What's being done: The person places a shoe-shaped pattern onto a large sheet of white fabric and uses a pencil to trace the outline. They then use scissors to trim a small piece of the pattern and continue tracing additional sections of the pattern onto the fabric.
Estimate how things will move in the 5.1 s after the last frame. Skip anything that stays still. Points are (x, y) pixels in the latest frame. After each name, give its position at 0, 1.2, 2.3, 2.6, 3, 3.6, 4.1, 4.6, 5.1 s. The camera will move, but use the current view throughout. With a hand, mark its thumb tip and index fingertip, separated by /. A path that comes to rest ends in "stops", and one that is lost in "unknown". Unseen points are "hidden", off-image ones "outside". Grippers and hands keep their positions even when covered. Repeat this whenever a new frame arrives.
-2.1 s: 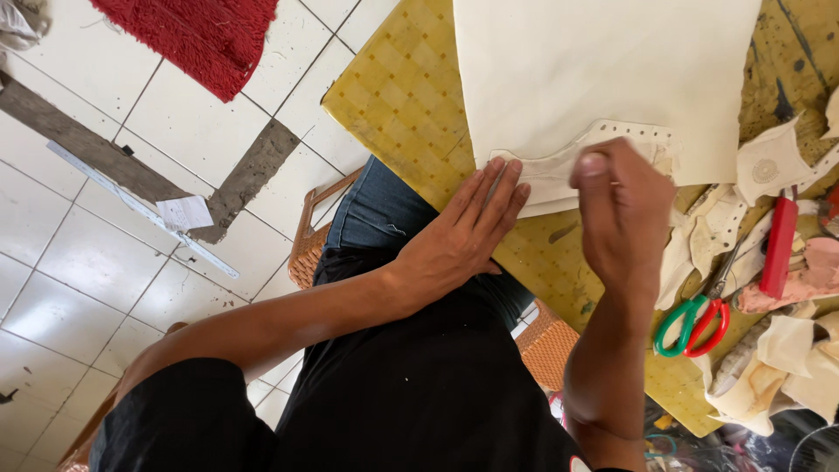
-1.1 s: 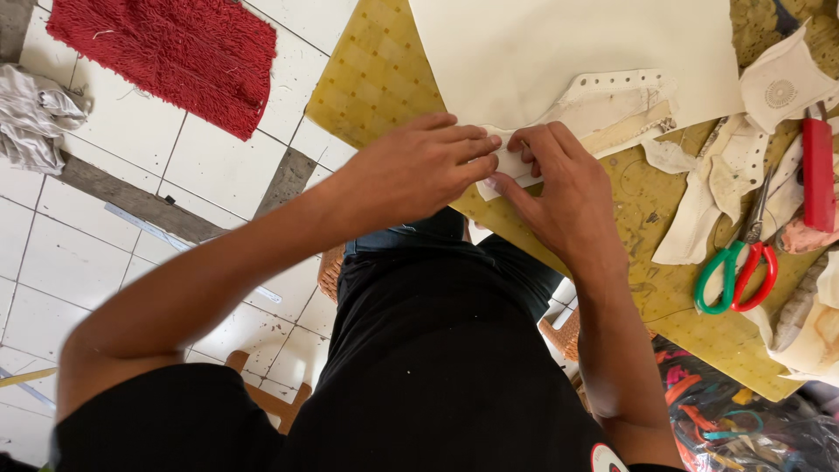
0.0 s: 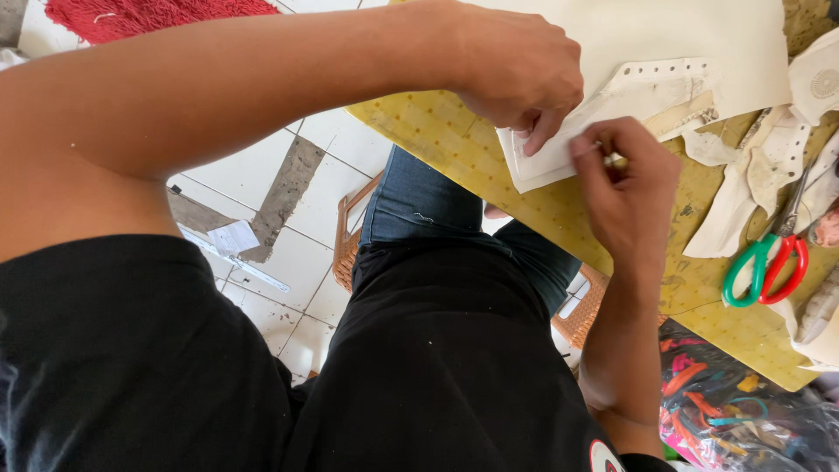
thin gold tracing pen: (612, 159) (542, 153) (551, 160) (550, 162) (554, 172) (554, 173) (572, 170) (579, 150) (580, 156)
left hand: (527, 111)/(525, 151) (534, 121)/(524, 150) (512, 111)/(514, 148) (512, 111)/(516, 148) (510, 113)/(521, 145) (510, 109)/(518, 150) (510, 118)/(512, 146) (518, 135)/(520, 148) (525, 162)/(531, 145)
right hand: (581, 139)/(579, 151) (547, 149)/(530, 153) (552, 148)/(539, 165) (552, 153)/(540, 166) (554, 160)/(546, 174) (555, 162)/(547, 175) (588, 156)/(563, 181) (567, 149)/(550, 158) (568, 151)/(552, 165)

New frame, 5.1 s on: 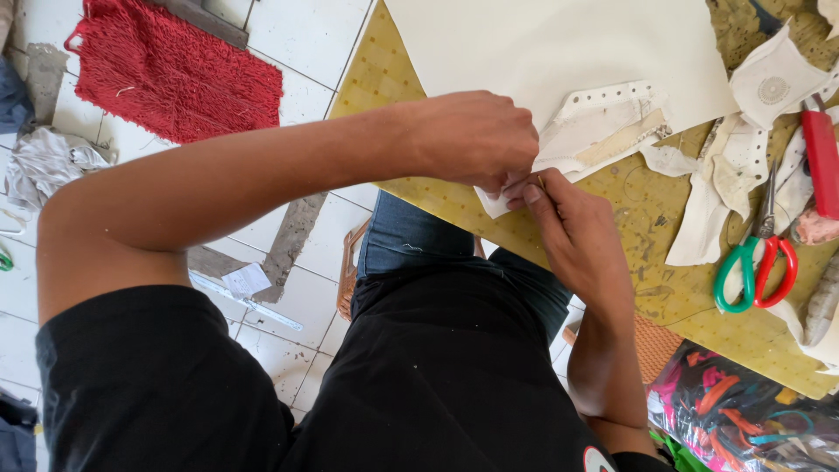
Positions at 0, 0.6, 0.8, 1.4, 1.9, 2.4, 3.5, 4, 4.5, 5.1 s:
thin gold tracing pen: (539, 182) (531, 204) (518, 207) (518, 209) (521, 210) (523, 208) (593, 145) (580, 147) (563, 171) (542, 200)
white shoe-shaped pattern with eyelets: (585, 135) (585, 135) (585, 135) (585, 135) (585, 135) (585, 135) (596, 122) (598, 119) (596, 132) (596, 132)
left hand: (495, 190)/(497, 175) (493, 184)/(496, 177) (482, 164)/(481, 154) (481, 171)/(475, 163) (490, 178)/(490, 172) (496, 172)/(499, 176) (494, 186)/(525, 179) (494, 187)/(538, 171) (496, 185)/(540, 169) (492, 178)/(516, 174)
right hand: (525, 179)/(516, 192) (537, 203)/(520, 204) (520, 203)/(510, 209) (516, 203)/(509, 211) (518, 203)/(515, 213) (523, 202)/(518, 212) (577, 148)/(561, 137) (578, 150)/(567, 122) (598, 144)/(577, 129) (541, 194)/(532, 192)

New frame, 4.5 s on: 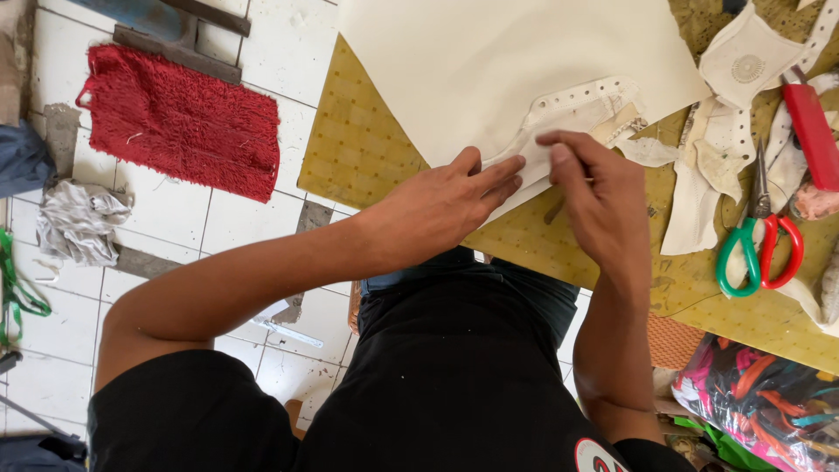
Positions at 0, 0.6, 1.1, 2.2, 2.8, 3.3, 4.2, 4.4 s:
thin gold tracing pen: (531, 178) (513, 209) (518, 203) (518, 206) (530, 197) (555, 180) (603, 188) (601, 186)
left hand: (468, 198)/(509, 178) (463, 192)/(486, 186) (461, 197)/(497, 183) (461, 198)/(501, 180) (464, 202)/(510, 177) (471, 198)/(510, 177) (482, 197)/(500, 182) (481, 198)/(498, 182)
right hand: (561, 148)/(540, 134) (510, 203)/(503, 202) (525, 194)/(516, 197) (513, 203)/(509, 200) (535, 189)/(528, 191) (567, 165)/(561, 170) (632, 141)/(610, 168) (586, 141)/(571, 159)

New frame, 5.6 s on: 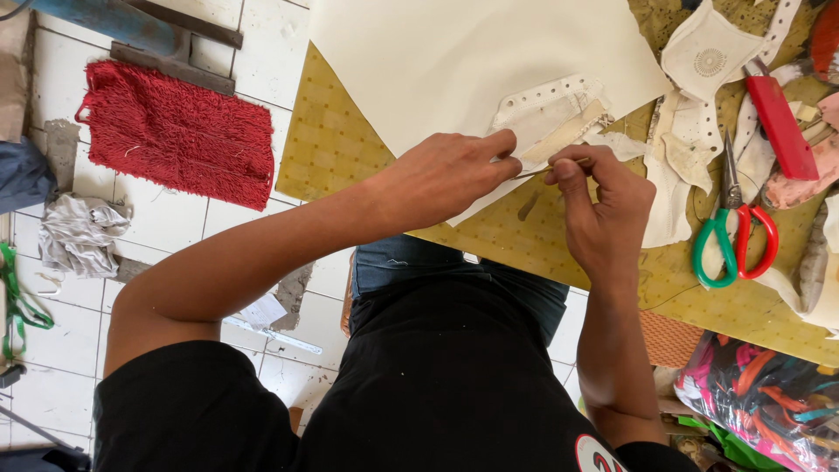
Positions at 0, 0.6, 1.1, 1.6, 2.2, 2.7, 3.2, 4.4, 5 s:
thin gold tracing pen: (545, 169) (546, 169) (555, 163) (546, 169) (566, 160) (593, 134) hidden hidden hidden
white shoe-shaped pattern with eyelets: (532, 130) (532, 130) (532, 130) (532, 130) (532, 130) (532, 130) (543, 116) (540, 106) (549, 93)
left hand: (479, 165)/(507, 170) (478, 168)/(506, 170) (478, 167)/(511, 168) (475, 168)/(512, 169) (490, 167)/(518, 169) (488, 174)/(519, 164) (500, 170)/(526, 151) (538, 153)/(544, 137) (553, 128)/(564, 114)
right hand: (563, 156)/(554, 161) (558, 153)/(549, 160) (572, 147)/(562, 152) (557, 157)/(548, 163) (580, 144)/(570, 153) (609, 111)/(592, 119) (574, 121)/(577, 90) (584, 120)/(578, 84) (612, 113)/(610, 105)

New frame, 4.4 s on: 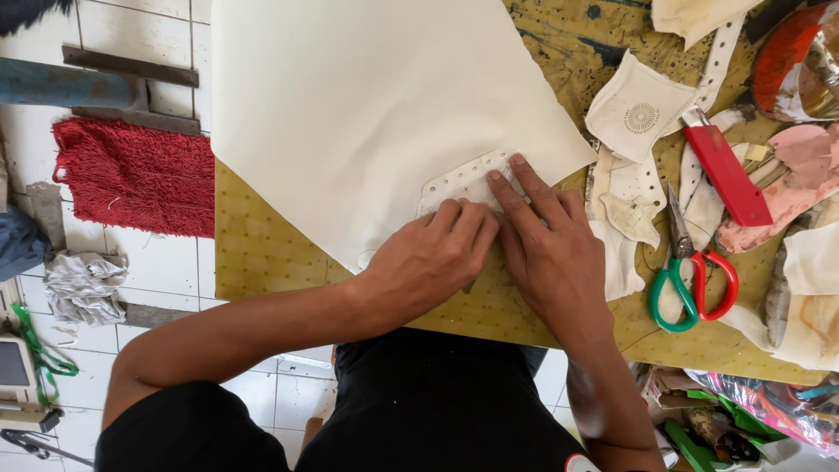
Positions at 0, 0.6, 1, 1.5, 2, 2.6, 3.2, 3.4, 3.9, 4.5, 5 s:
thin gold tracing pen: hidden hidden hidden (632, 195) (551, 149) (539, 157) (543, 156) (547, 153) (544, 150) (556, 150) (548, 150)
left hand: (468, 238)/(473, 219) (476, 220)/(486, 202) (480, 216)/(485, 197) (478, 216)/(484, 212) (477, 216)/(482, 216) (483, 217)/(485, 213) (478, 213)/(485, 212) (477, 212)/(486, 212) (480, 210)/(486, 210) (480, 209)/(488, 207) (486, 214)/(517, 167)
right hand: (505, 212)/(493, 177) (534, 199)/(529, 195) (529, 202)/(528, 197) (656, 189)/(610, 182) (566, 141)/(549, 146) (547, 149)/(533, 160) (549, 150)/(536, 161) (555, 147)/(543, 157) (552, 141)/(540, 151) (564, 139)/(553, 153) (553, 143)/(543, 154)

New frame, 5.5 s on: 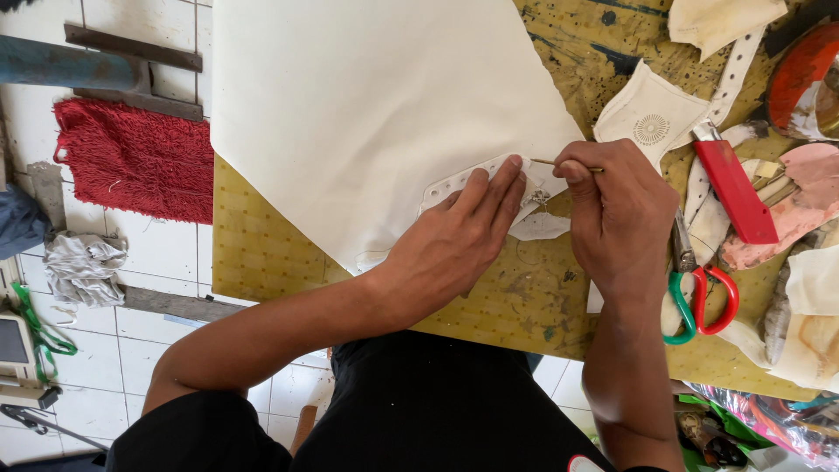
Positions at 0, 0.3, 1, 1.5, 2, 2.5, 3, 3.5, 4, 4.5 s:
thin gold tracing pen: (566, 165) (554, 164) (551, 168) (562, 177) (568, 178) (597, 189) (607, 196) (613, 196) (571, 185) (570, 174)
right hand: (573, 156)/(562, 169) (563, 158)/(547, 168) (557, 162)/(547, 171) (566, 166)/(561, 184) (573, 165)/(561, 178) (602, 171)/(592, 189) (615, 183)/(600, 204) (622, 179)/(607, 200) (589, 175)/(567, 180) (581, 165)/(563, 169)

